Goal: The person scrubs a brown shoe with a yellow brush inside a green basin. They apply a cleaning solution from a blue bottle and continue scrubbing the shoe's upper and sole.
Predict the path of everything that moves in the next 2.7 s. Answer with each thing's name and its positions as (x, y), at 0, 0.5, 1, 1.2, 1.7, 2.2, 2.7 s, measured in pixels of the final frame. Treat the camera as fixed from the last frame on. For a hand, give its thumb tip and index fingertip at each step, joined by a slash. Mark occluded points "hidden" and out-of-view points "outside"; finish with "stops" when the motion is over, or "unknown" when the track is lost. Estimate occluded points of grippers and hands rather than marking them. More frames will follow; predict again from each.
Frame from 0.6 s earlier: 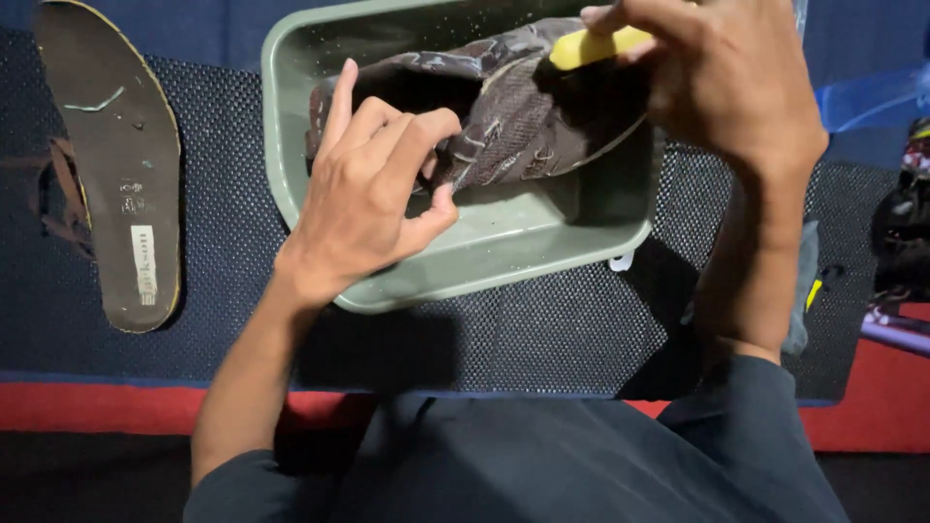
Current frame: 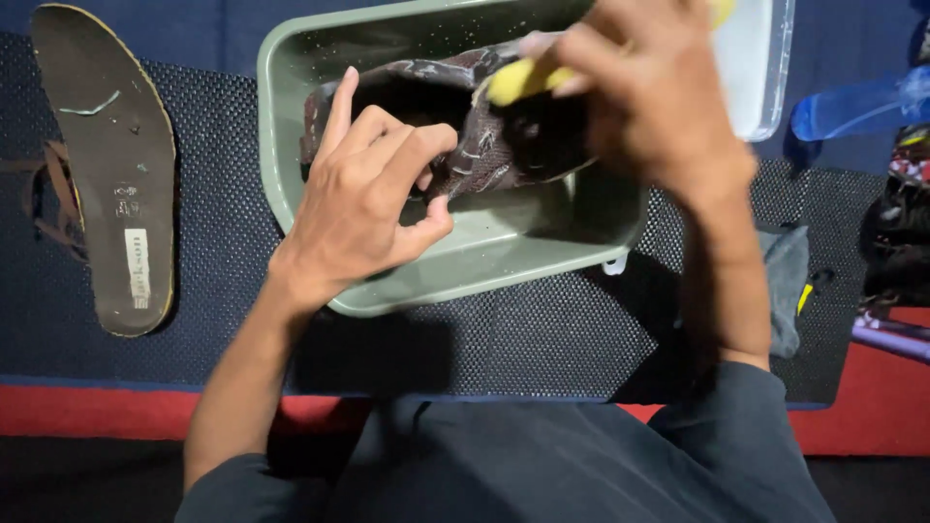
yellow scrub brush: (574, 62) (567, 69) (579, 71) (594, 68) (586, 92) (573, 130) (851, 75)
brown shoe: (477, 119) (473, 126) (476, 127) (484, 125) (480, 124) (482, 122) (502, 134)
right hand: (579, 62)/(545, 50) (561, 67)/(558, 78) (575, 60)/(550, 65) (595, 70)/(575, 75) (580, 89)/(547, 92) (572, 121)/(532, 124) (806, 80)/(832, 60)

